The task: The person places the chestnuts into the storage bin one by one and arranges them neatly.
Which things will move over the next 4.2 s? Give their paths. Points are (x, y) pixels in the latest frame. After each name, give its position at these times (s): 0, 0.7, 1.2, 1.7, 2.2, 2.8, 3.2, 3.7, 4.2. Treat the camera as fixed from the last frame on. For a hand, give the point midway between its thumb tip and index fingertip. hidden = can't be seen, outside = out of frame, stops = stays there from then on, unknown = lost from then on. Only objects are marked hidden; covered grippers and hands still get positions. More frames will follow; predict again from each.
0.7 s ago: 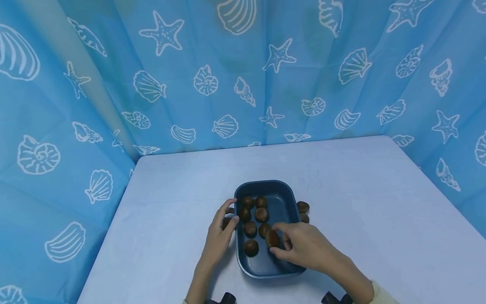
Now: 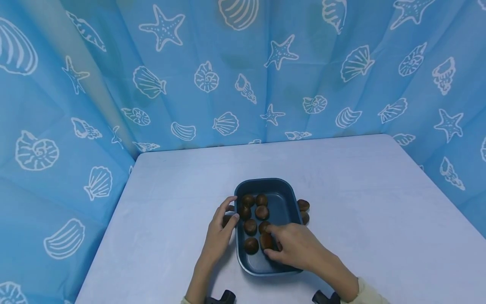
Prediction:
right hand: (268, 240) (268, 242) (277, 225) (309, 202) (309, 214) (307, 218) (306, 218) (310, 215) (312, 213)

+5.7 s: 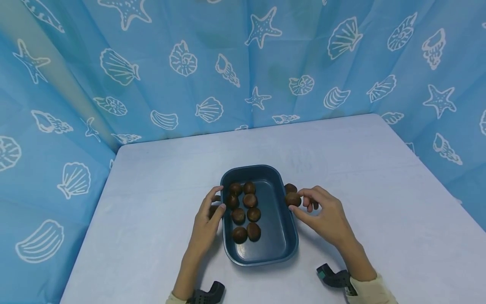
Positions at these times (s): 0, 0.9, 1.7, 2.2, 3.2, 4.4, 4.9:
brown chestnut: (293, 199) (280, 209) (269, 216) (258, 224) (243, 243) stops
right hand: (296, 202) (282, 211) (273, 217) (262, 225) (247, 242) (252, 224) (288, 188)

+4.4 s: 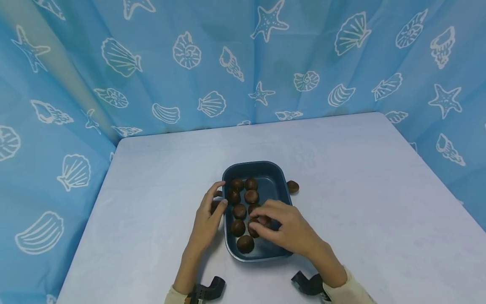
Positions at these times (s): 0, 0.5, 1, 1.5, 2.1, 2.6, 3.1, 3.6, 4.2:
brown chestnut: (292, 187) (292, 187) (292, 187) (292, 186) (295, 186) (295, 184) (297, 183) (286, 190) (263, 215)
right hand: (255, 221) (292, 186) (297, 183) (295, 185) (296, 187) (297, 186) (298, 185) (287, 191) (265, 216)

